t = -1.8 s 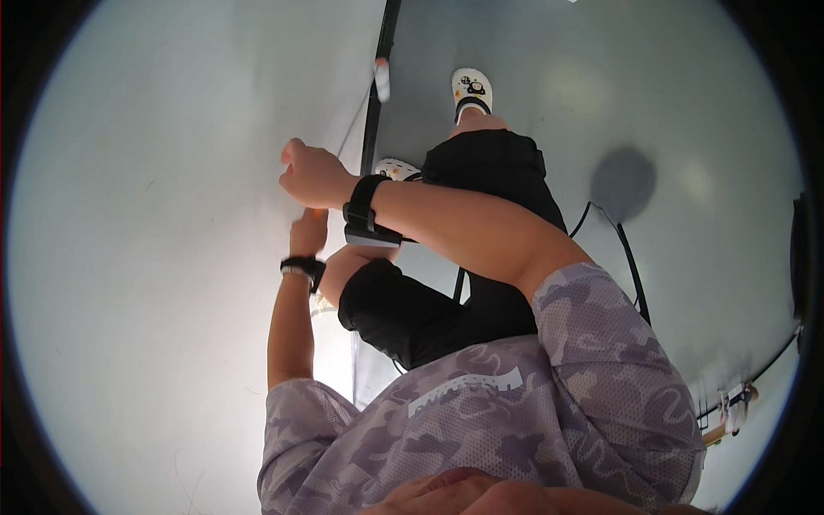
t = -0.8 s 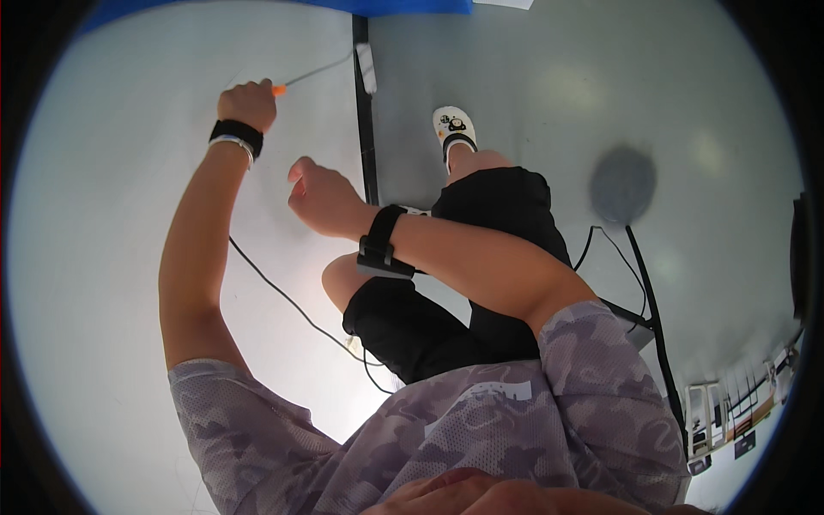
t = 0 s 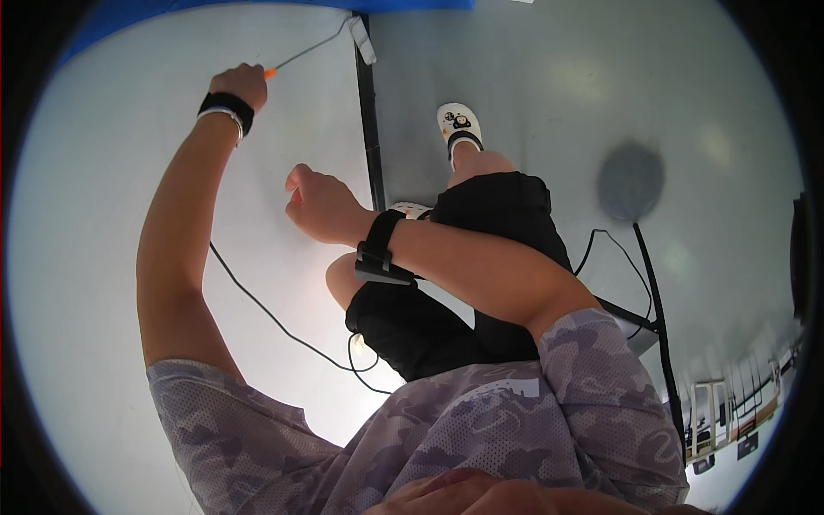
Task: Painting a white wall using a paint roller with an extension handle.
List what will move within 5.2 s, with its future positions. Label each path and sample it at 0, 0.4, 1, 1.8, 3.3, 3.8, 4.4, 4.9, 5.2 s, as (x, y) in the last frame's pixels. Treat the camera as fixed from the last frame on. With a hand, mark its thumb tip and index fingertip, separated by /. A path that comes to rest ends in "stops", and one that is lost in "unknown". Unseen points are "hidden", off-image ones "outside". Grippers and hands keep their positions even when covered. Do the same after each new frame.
paint roller with orange handle: (313, 48) (328, 149) (351, 179) (389, 275) (389, 261) (386, 268) (382, 276) (381, 266) (382, 264)
left hand: (250, 81)/(247, 80) (269, 164)/(268, 163) (296, 227)/(293, 226) (409, 292)/(414, 298) (365, 346)/(368, 339) (371, 324)/(372, 316) stops
right hand: (296, 206)/(296, 190) (306, 203)/(305, 187) (300, 205)/(301, 196) (401, 176)/(408, 174) (399, 254)/(401, 253) (381, 263)/(381, 262) (367, 274)/(373, 278) (363, 263)/(368, 263) (365, 261)/(366, 261)

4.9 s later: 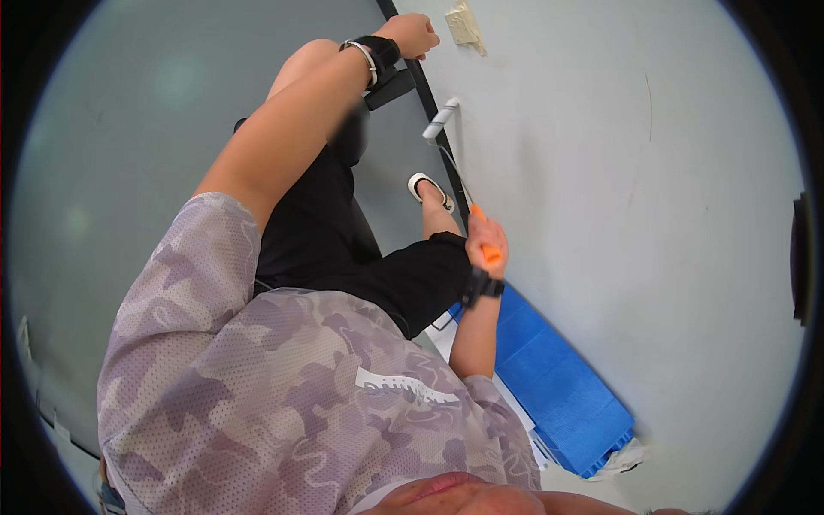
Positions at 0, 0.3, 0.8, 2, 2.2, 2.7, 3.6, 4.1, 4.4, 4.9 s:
paint roller with orange handle: (461, 179) (458, 176) (460, 185) (456, 191) (453, 190) (468, 213) (471, 212) (479, 232) (474, 220) (482, 235)
left hand: (434, 39)/(428, 39) (434, 34)/(428, 38) (429, 38)/(422, 41) (448, 52)/(440, 50) (440, 53)/(432, 51) (445, 52)/(438, 50) (449, 55)/(443, 54) (445, 51)/(438, 52) (457, 59)/(450, 59) (449, 57)/(441, 58)
right hand: (492, 219)/(487, 218) (488, 212)/(487, 214) (493, 224)/(491, 225) (483, 215)/(484, 222) (482, 211)/(485, 219) (498, 250)/(494, 247) (498, 241)/(497, 243) (508, 265)/(505, 267) (499, 245)/(499, 250) (511, 276)/(509, 280)

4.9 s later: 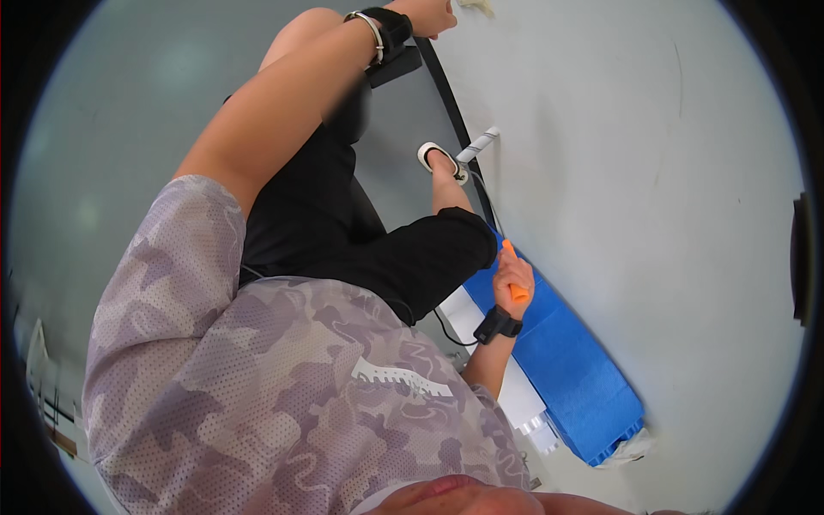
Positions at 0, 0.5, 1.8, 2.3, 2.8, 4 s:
paint roller with orange handle: (493, 210) (473, 176) (473, 167) (481, 184) (473, 162) (477, 160)
left hand: (448, 17)/(440, 19) (449, 25)/(440, 22) (456, 38)/(450, 36) (436, 27)/(429, 26) (437, 30)/(429, 29) (453, 30)/(447, 30)
right hand: (524, 255)/(522, 259) (507, 194)/(506, 199) (504, 190)/(505, 197) (519, 219)/(513, 221) (506, 182)/(505, 186) (520, 201)/(518, 205)

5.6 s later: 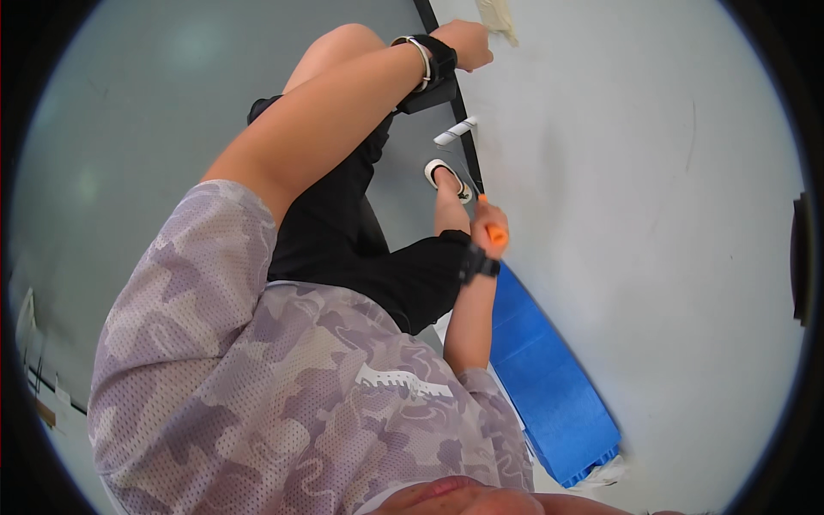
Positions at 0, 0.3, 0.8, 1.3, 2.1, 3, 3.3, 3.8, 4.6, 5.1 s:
paint roller with orange handle: (471, 180) (479, 182) (475, 160) (464, 159) (441, 170) (451, 140) (483, 213) (483, 204) (494, 205) (484, 192)
left hand: (478, 52)/(471, 51) (482, 55)/(475, 54) (484, 60)/(477, 59) (449, 54)/(438, 52) (442, 186)/(439, 187) (437, 159)/(431, 152) (466, 222)/(463, 216) (464, 208)/(461, 203) (478, 200)/(475, 198) (471, 190)/(468, 187)
right hand: (499, 212)/(501, 217) (511, 205)/(512, 212) (507, 178)/(507, 183) (479, 171)/(475, 174) (442, 187)/(428, 180) (477, 233)/(474, 226) (463, 252)/(461, 244) (463, 252)/(463, 245) (472, 245)/(471, 237) (468, 244)/(467, 236)

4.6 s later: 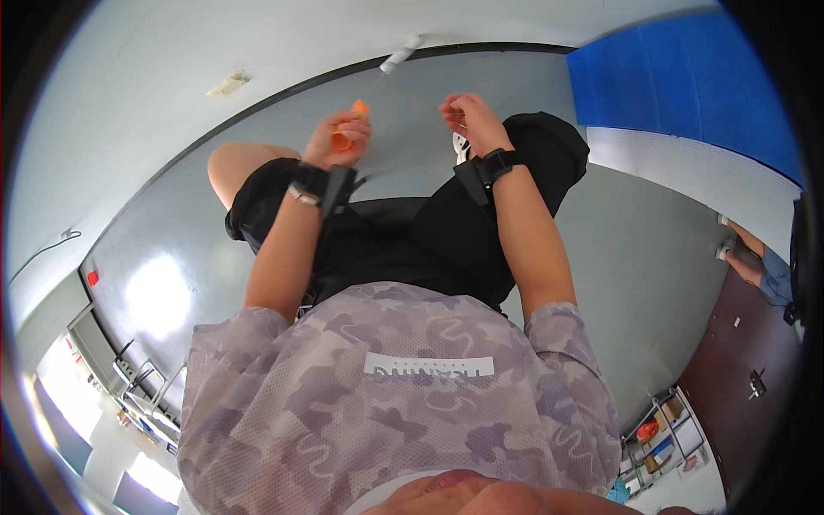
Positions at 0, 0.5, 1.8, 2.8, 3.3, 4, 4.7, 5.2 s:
paint roller with orange handle: (369, 90) (376, 89) (389, 93) (448, 47) (434, 40) (446, 24) outside (477, 2)
left hand: (355, 115)/(354, 119) (369, 108)/(366, 111) (378, 129)/(378, 131) (390, 59)/(375, 53) (370, 62)/(353, 57) (367, 52)/(346, 49) (419, 25)/(395, 22) (408, 28)/(385, 26)

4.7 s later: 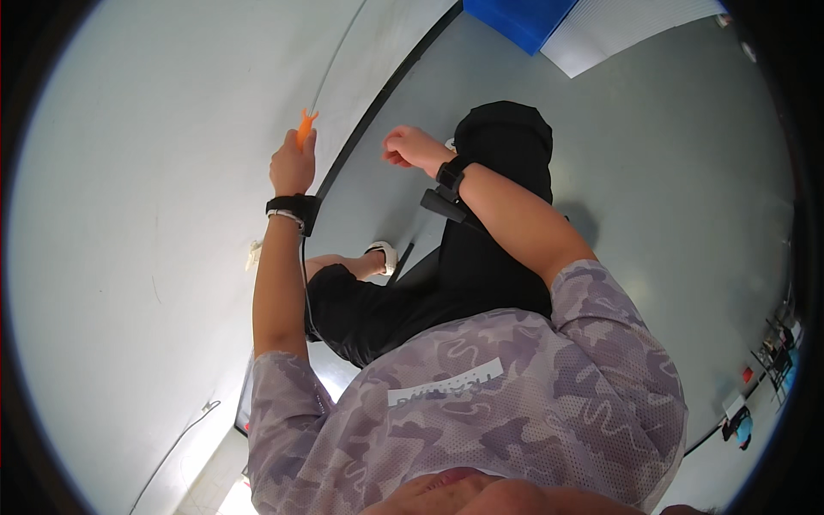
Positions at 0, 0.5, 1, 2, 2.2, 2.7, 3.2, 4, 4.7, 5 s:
paint roller with orange handle: (330, 64) (328, 77) (336, 108) (344, 110) (332, 157) (352, 92) (327, 120) (332, 95) (263, 176) (236, 145)
left hand: (313, 136)/(300, 146) (308, 147)/(296, 158) (303, 178)/(290, 187) (316, 176)/(304, 182) (307, 196)/(294, 201) (315, 139)/(301, 144) (285, 160)/(269, 164) (294, 151)/(279, 158) (259, 284)/(254, 293) (263, 256)/(261, 261)
right hand: (388, 143)/(386, 146) (386, 142)/(384, 147) (385, 143)/(382, 147) (388, 142)/(386, 146) (390, 143)/(386, 147) (386, 144)/(382, 148) (385, 141)/(380, 147) (390, 137)/(388, 141) (398, 141)/(397, 148) (408, 149)/(412, 150)

